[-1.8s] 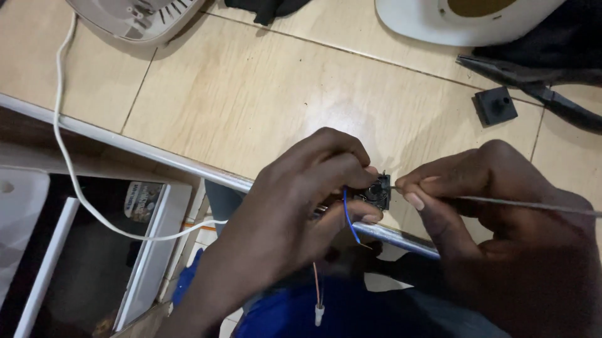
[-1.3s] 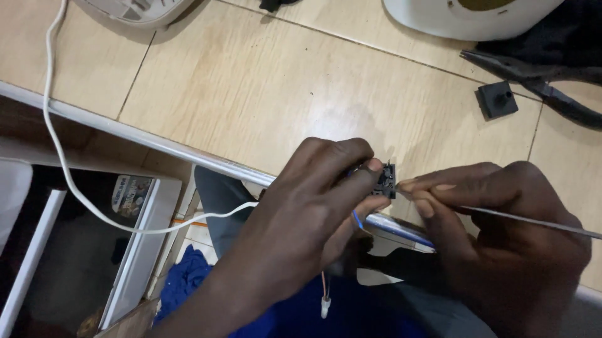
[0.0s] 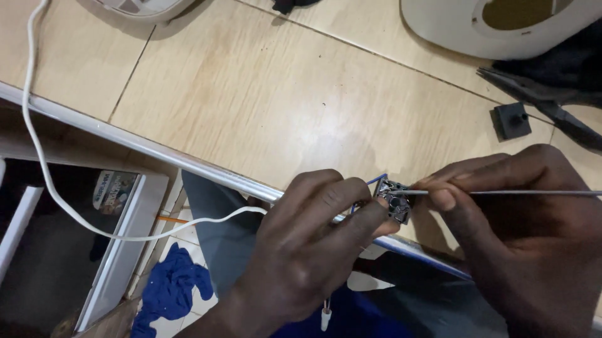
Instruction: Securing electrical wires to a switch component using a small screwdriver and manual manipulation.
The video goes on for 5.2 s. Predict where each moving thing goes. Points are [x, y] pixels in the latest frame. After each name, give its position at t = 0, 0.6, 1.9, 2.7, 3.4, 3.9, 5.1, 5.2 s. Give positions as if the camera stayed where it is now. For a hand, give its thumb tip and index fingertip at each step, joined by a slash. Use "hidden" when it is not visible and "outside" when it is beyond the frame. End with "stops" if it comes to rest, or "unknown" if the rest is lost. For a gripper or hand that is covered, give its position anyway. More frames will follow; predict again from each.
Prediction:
black switch body with blue wires: [394, 200] [396, 200] [401, 205] [401, 204] [399, 209] [399, 206] [408, 202] [410, 200]
thin metal rod tool: [503, 192] [492, 180] [508, 187] [519, 193] [511, 214] [505, 209] [510, 216] [508, 223]
white power cord: [85, 224] [84, 214] [81, 227] [81, 226] [82, 236] [87, 230] stops
left hand: [393, 226]/[388, 209] [390, 229]/[392, 219] [399, 228]/[393, 213] [402, 219]/[391, 199] [418, 223]/[391, 191] [414, 217]/[391, 188] [416, 222]/[396, 201] [412, 220]/[393, 208]
right hand: [435, 185]/[462, 190] [430, 180]/[447, 187] [440, 181]/[458, 193] [453, 186]/[480, 202] [435, 195]/[466, 215] [437, 195]/[464, 213] [437, 195]/[465, 215] [433, 194]/[463, 220]

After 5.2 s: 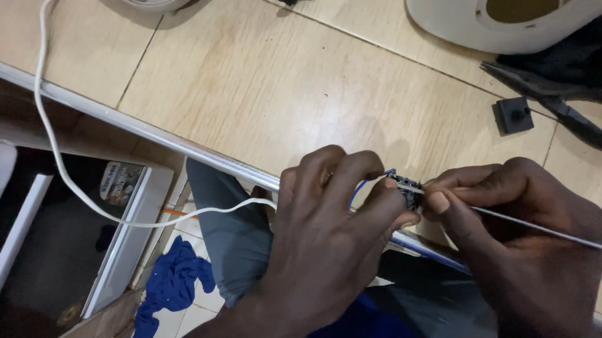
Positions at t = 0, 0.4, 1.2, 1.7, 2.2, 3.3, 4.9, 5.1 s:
black switch body with blue wires: [407, 192] [413, 195] [467, 148] [475, 134] [480, 124] [476, 124] [471, 109] [473, 115]
thin metal rod tool: [503, 216] [510, 263] outside outside [508, 147] [522, 148] stops
white power cord: [96, 208] [86, 213] [60, 230] [71, 136] [291, 211] [315, 192] [139, 236] [147, 232]
left hand: [409, 212]/[391, 200] [368, 219]/[398, 199] [470, 179]/[467, 135] [487, 173]/[472, 114] [488, 167]/[485, 103] [469, 165]/[472, 109] [461, 126]/[480, 88] [461, 134]/[477, 93]
right hand: [431, 188]/[459, 213] [424, 216]/[430, 208] outside outside/[592, 112] [489, 142]/[527, 124] outside outside outside

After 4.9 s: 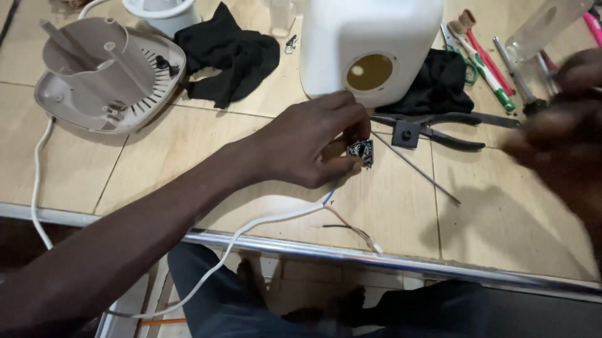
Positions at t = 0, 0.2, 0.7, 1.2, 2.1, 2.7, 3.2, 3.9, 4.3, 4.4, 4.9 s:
black switch body with blue wires: [360, 152] [362, 155] [363, 152] [367, 149] [367, 153] [371, 150] [365, 162] stops
large yellow-handled screwdriver: hidden [526, 105] [487, 90] [483, 90] [489, 97] [468, 114] [456, 89] [412, 86] [439, 73] [436, 76] [403, 108]
white power cord: [127, 315] [135, 306] [208, 261] [248, 237] [247, 236] [253, 230] [225, 255] [237, 249] [231, 254] [233, 250] [229, 250]
left hand: [358, 164]/[361, 138] [360, 170]/[359, 142] [362, 166]/[360, 139] [363, 165]/[367, 138] [365, 171]/[364, 143] [369, 168]/[368, 142] [363, 178]/[362, 152] [365, 177]/[360, 152] [362, 180]/[355, 149] [364, 178]/[355, 150] [360, 175]/[355, 150]
right hand: [569, 110]/[542, 86] [511, 112]/[478, 136] [423, 124]/[432, 129] [401, 128]/[426, 118] [398, 129]/[428, 122] [385, 138]/[413, 136] [382, 135]/[400, 130] [362, 137]/[373, 135] [371, 127]/[387, 126] [370, 130]/[382, 139] [355, 146]/[375, 149]

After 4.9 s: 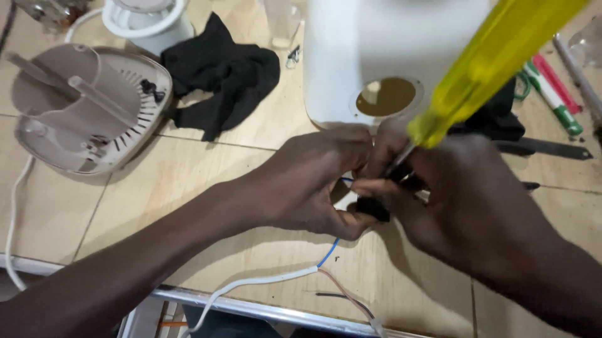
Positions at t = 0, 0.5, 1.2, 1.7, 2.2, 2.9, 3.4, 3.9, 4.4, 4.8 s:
black switch body with blue wires: [371, 207] [374, 205] [375, 203] [377, 201] [378, 201] [385, 196] [388, 206] [418, 253] [373, 198] [380, 203]
large yellow-handled screwdriver: [420, 137] [491, 101] [443, 126] [472, 127] [479, 120] [474, 125] [460, 122] [583, 13] [582, 174] [574, 198]
white power cord: [193, 329] outside outside [186, 337] outside [209, 295] outside outside outside outside
left hand: [364, 223]/[357, 192] [367, 223]/[364, 194] [370, 224]/[360, 185] [368, 224]/[361, 184] [367, 218]/[366, 178] [353, 191]/[372, 198] [352, 200]/[367, 210] [372, 280]/[357, 247] [386, 220]/[351, 192] [389, 228]/[364, 202]
right hand: [357, 187]/[382, 190] [383, 170]/[409, 173] [369, 183]/[393, 182] [378, 179]/[397, 184] [387, 176]/[407, 191] [395, 173]/[408, 184] [389, 176]/[409, 179] [485, 111]/[483, 134] [591, 219]/[587, 232] [544, 216]/[579, 207]

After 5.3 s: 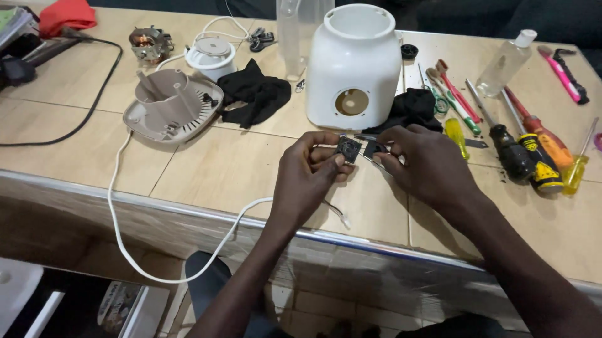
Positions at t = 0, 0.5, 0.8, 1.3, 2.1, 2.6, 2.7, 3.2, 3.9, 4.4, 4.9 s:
black square switch cover: [374, 149] [364, 146] [352, 151] [353, 149] [350, 150] [353, 153] [355, 154] [361, 152] [354, 155] stops
white power cord: [160, 280] [163, 268] [164, 265] [163, 261] [166, 257] [168, 249] [170, 247] [169, 254] [176, 252] [175, 252] [179, 249]
left hand: [344, 157]/[342, 143] [336, 156]/[339, 144] [341, 159]/[344, 144] [337, 160]/[346, 146] [347, 167]/[348, 146] [344, 165]/[350, 137] [340, 162]/[352, 135] [333, 156]/[349, 139] [333, 152]/[350, 144] stops
right hand: [378, 158]/[379, 142] [368, 152]/[372, 142] [354, 159]/[359, 148] [354, 156]/[359, 144] [351, 160]/[352, 146] [353, 162]/[348, 136] [355, 162]/[351, 137] [357, 164]/[364, 134] [359, 164]/[356, 142] stops

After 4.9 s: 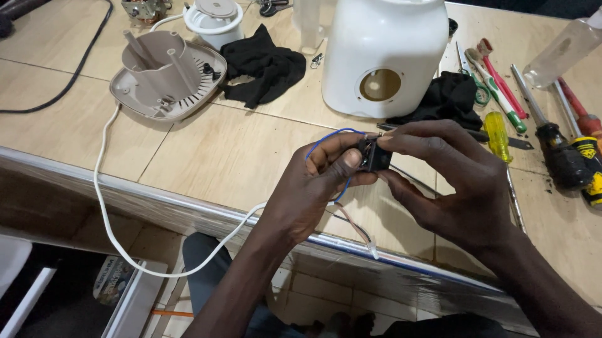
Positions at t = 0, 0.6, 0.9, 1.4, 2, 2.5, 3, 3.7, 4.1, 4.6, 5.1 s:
black switch body with blue wires: [367, 153] [368, 156] [371, 157] [371, 157] [372, 155] [371, 153] [366, 147] [355, 141] [350, 138] [358, 140] [360, 143]
black square switch cover: [380, 156] [378, 157] [381, 158] [380, 158] [380, 154] [381, 155] [394, 145] [409, 143] [407, 151] [414, 143] [410, 145]
left hand: [360, 153]/[376, 143] [364, 156]/[380, 144] [366, 160]/[376, 146] [367, 161]/[377, 139] [363, 159]/[370, 143] [362, 158]/[370, 142] [354, 149]/[366, 142] [347, 141]/[359, 136] [341, 140]/[354, 136] [349, 144]/[361, 132] [351, 147]/[368, 126]
right hand: [385, 168]/[384, 141] [384, 166]/[381, 142] [384, 168]/[384, 146] [380, 169]/[381, 144] [379, 169]/[386, 138] [379, 168]/[386, 137] [389, 165]/[398, 126] [407, 159]/[402, 123] [411, 166]/[404, 130] [420, 149]/[420, 134] [420, 144]/[416, 139]

